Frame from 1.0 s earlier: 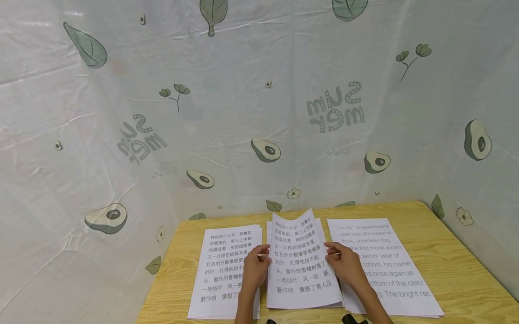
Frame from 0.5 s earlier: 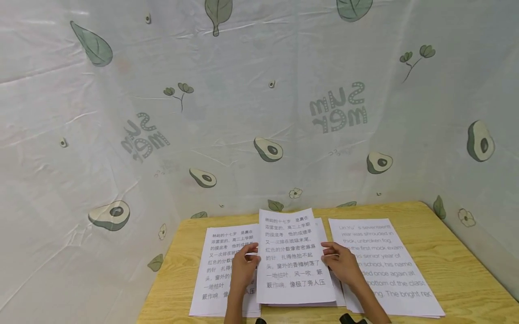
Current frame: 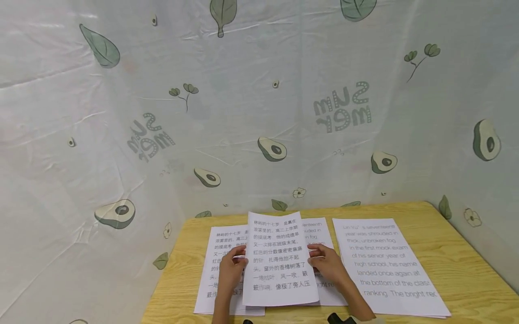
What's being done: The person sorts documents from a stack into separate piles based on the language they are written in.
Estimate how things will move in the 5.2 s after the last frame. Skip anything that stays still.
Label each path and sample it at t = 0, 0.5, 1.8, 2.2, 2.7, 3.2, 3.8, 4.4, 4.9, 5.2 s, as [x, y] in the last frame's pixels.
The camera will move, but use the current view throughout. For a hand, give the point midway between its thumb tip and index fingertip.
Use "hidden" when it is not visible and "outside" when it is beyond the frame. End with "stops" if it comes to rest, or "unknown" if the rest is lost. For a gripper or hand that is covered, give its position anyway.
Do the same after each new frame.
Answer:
white sheet with Chinese text: [278, 258] [258, 261] [233, 264] stops
white sheet with English text: [315, 239] [315, 239] [315, 239] [315, 239] [315, 239] [315, 239] [315, 239] [315, 239] [299, 246] [297, 245]
left hand: [252, 254] [232, 256] [209, 259] [206, 257] [226, 256] [255, 251] [273, 249] [279, 251] stops
right hand: [313, 253] [293, 254] [266, 260] [268, 258] [284, 257] [306, 255] [332, 248] [341, 253] stops

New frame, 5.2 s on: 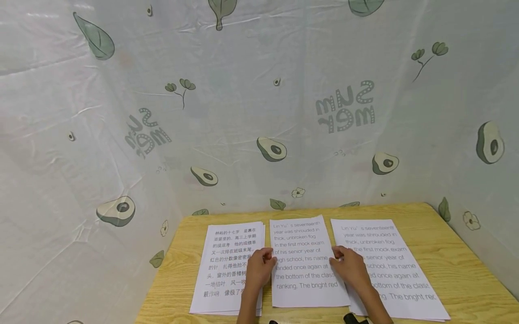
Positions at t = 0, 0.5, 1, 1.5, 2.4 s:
white sheet with English text: [303, 260] [305, 259] [305, 254] [322, 256] [358, 260]
left hand: [280, 254] [279, 252] [277, 250] [293, 249] [325, 254]
right hand: [336, 254] [336, 250] [338, 247] [354, 249] [393, 252]

